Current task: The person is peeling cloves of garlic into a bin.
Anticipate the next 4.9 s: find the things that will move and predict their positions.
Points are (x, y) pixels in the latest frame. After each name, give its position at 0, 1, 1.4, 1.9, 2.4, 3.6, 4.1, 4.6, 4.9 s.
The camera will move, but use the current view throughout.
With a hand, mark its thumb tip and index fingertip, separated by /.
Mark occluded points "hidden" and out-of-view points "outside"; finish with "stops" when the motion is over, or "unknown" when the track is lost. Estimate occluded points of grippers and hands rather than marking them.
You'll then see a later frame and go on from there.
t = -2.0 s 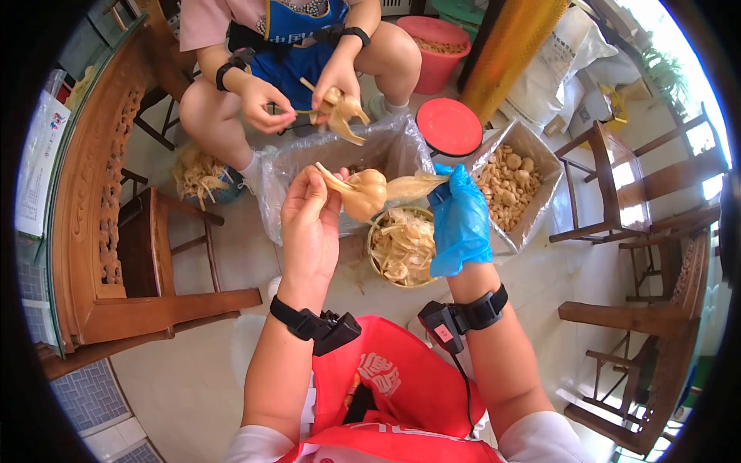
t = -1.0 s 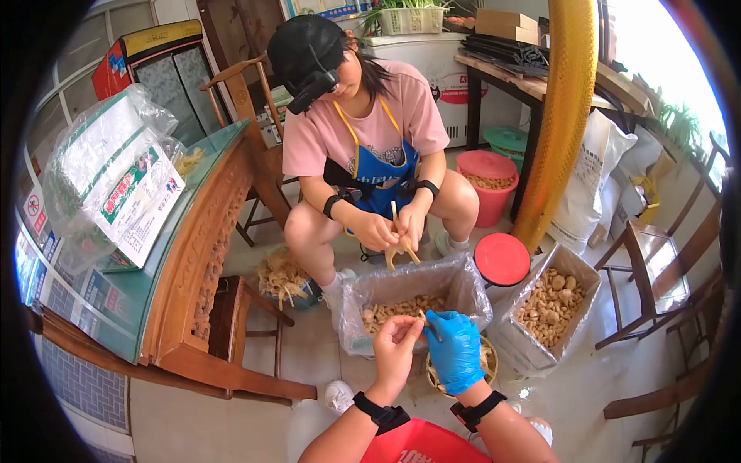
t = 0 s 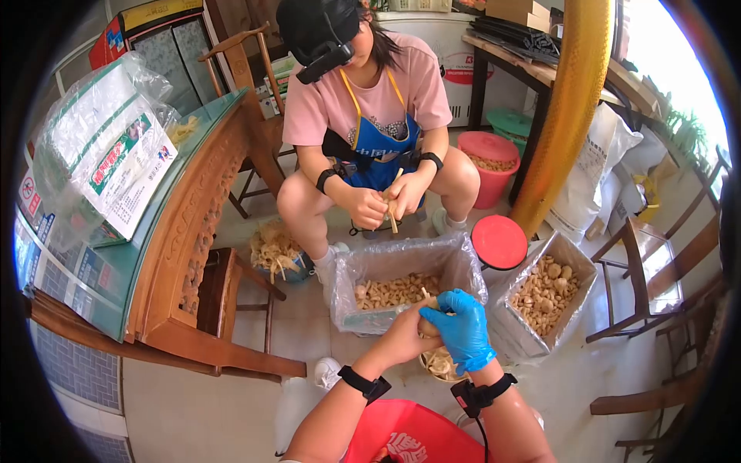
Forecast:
garlic bulb: (428, 322) (426, 310) (417, 306) (414, 309) (423, 308) (424, 310) (410, 294) (427, 308) (431, 309)
left hand: (444, 339)/(440, 304) (436, 311)/(436, 300) (433, 309)/(422, 290) (433, 322)/(413, 292) (436, 329)/(424, 293) (436, 324)/(430, 296) (402, 279)/(419, 279) (420, 291)/(430, 296) (427, 296)/(434, 293)
right hand: (426, 316)/(435, 310) (455, 290)/(464, 292) (476, 283)/(484, 282) (426, 309)/(438, 319) (431, 319)/(433, 327) (431, 316)/(436, 334) (471, 295)/(479, 301) (428, 322)/(440, 279) (424, 315)/(433, 299)

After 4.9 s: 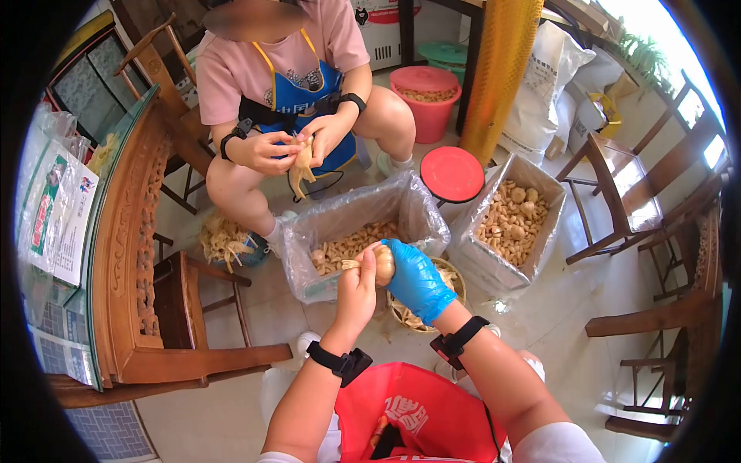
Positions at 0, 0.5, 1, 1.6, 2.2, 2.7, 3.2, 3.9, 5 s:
garlic bulb: (382, 265) (375, 265) (372, 269) (379, 268) (366, 261) (365, 267) (374, 256) (393, 282) (387, 285)
left hand: (372, 253)/(382, 246) (398, 270)/(371, 253) (389, 275)/(366, 253) (391, 282)/(374, 247) (401, 271)/(369, 243) (394, 280)/(366, 249) (399, 261)/(378, 238) (405, 290)/(393, 256) (399, 293)/(385, 262)
right hand: (377, 272)/(383, 252) (376, 276)/(383, 261) (384, 254)/(397, 266) (386, 261)/(391, 270) (402, 240)/(406, 251) (376, 258)/(379, 254) (414, 236)/(412, 240) (391, 237)/(369, 258) (391, 257)/(397, 259)

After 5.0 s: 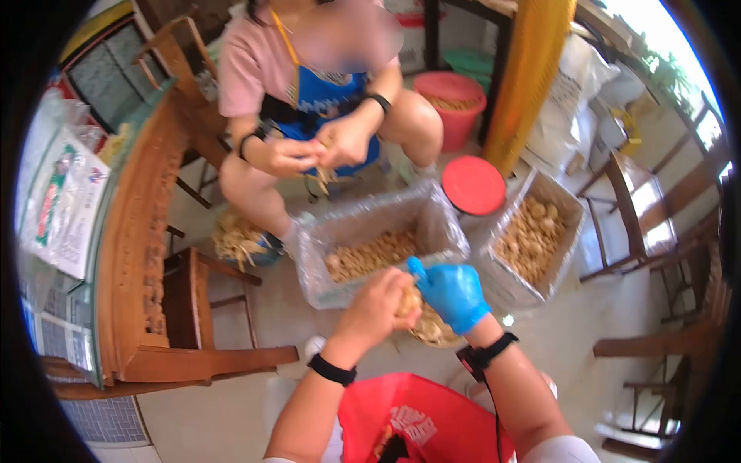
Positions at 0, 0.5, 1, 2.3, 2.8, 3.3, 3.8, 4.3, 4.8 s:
garlic bulb: (408, 301) (383, 282) (391, 283) (382, 268) (384, 285) (382, 283) (369, 281) (379, 284) (379, 282)
left hand: (420, 311)/(408, 278) (396, 286)/(377, 268) (413, 300)/(390, 268) (381, 263)/(386, 249) (395, 273)/(389, 263) (394, 268)/(393, 265) (391, 272)/(389, 264) (393, 274)/(389, 268) (390, 269)/(387, 263)
right hand: (413, 273)/(418, 274) (445, 257)/(453, 271) (398, 279)/(402, 278) (419, 254)/(404, 263) (421, 242)/(404, 250) (409, 258)/(404, 252) (402, 264)/(399, 253) (401, 265)/(398, 263) (408, 258)/(405, 260)

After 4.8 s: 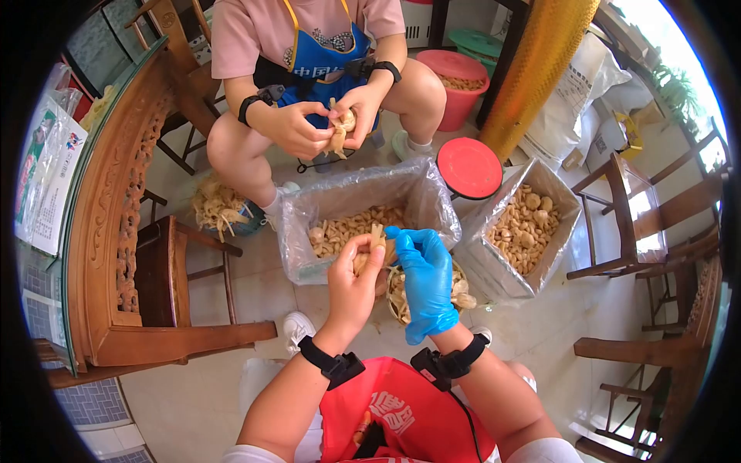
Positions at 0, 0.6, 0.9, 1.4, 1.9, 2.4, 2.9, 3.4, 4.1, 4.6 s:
garlic bulb: (367, 262) (362, 265) (365, 268) (373, 274) (364, 270) (352, 266) (358, 263) (355, 261) (332, 258) (370, 274)
left hand: (380, 249)/(377, 241) (380, 250)/(375, 241) (385, 261)/(381, 248) (386, 264)/(383, 259) (371, 247)/(372, 247) (363, 246)/(363, 244) (371, 254)/(365, 245) (370, 252)/(366, 247) (345, 234)/(344, 232) (394, 258)/(393, 250)
right hand: (401, 238)/(397, 240) (394, 237)/(389, 228) (392, 251)/(388, 241) (397, 256)/(389, 253) (421, 235)/(409, 244) (372, 254)/(371, 258) (392, 252)/(390, 256) (386, 246)/(380, 260) (406, 230)/(404, 234) (408, 223)/(397, 207)

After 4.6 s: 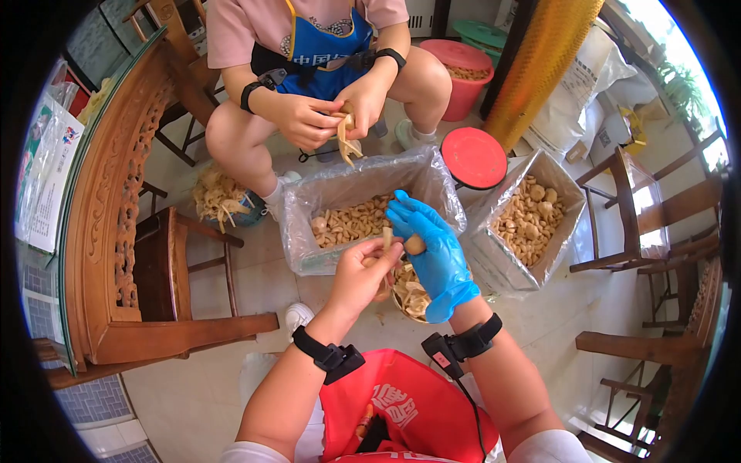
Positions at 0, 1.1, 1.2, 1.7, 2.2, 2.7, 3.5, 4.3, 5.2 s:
garlic bulb: (376, 265) (365, 259) (365, 258) (364, 250) (367, 257) (366, 252) (371, 261) (351, 252) (371, 248)
garlic stem: hidden hidden hidden hidden hidden hidden (379, 231) (359, 225) (364, 209)
left hand: (401, 248)/(399, 240) (386, 246)/(380, 237) (383, 245)/(377, 234) (373, 231)/(376, 235) (388, 242)/(387, 251) (379, 240)/(380, 242) (381, 252)/(374, 247) (365, 236)/(362, 238) (371, 218)/(379, 211)
right hand: (416, 213)/(404, 196) (395, 237)/(387, 230) (389, 237)/(382, 231) (390, 231)/(382, 226) (391, 247)/(391, 233) (389, 248)/(385, 229) (387, 242)/(383, 244) (410, 234)/(413, 242) (378, 234)/(377, 234)

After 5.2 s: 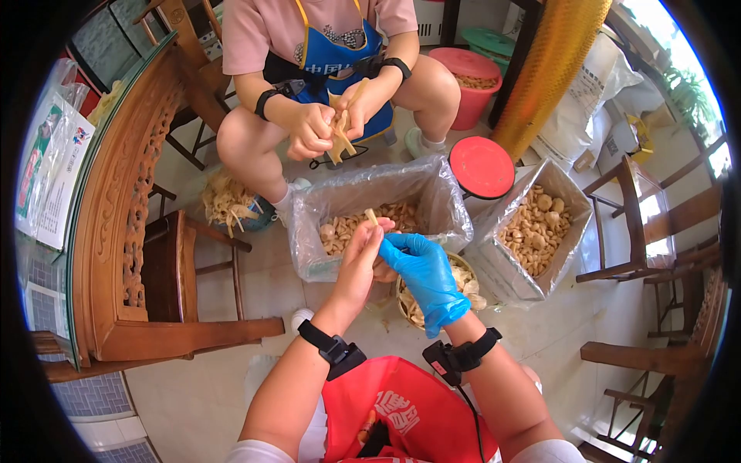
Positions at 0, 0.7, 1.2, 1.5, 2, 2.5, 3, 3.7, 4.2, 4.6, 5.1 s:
garlic bulb: (377, 257) (395, 244) (415, 241) (369, 242) (404, 250) (407, 251) (399, 260) (410, 256) (405, 249) (405, 254) (414, 263)
garlic stem: (372, 219) (438, 221) (462, 214) (591, 201) hidden hidden hidden hidden hidden hidden hidden
left hand: (377, 228)/(386, 220) (400, 239)/(400, 229) (425, 240)/(421, 224) (381, 236)/(380, 227) (412, 255)/(407, 237) (411, 263)/(412, 240) (411, 264)/(405, 239) (416, 256)/(422, 240) (411, 248)/(408, 229) (414, 257)/(407, 242) (415, 275)/(413, 252)
right hand: (384, 243)/(384, 243) (421, 232)/(412, 236) (447, 229)/(439, 229) (556, 214)/(553, 208) (444, 263)/(456, 254) (420, 256)/(426, 247) (421, 247)/(428, 242) (423, 241)/(430, 246) (478, 216)/(457, 222) (424, 242)/(429, 245) (425, 258)/(427, 259)

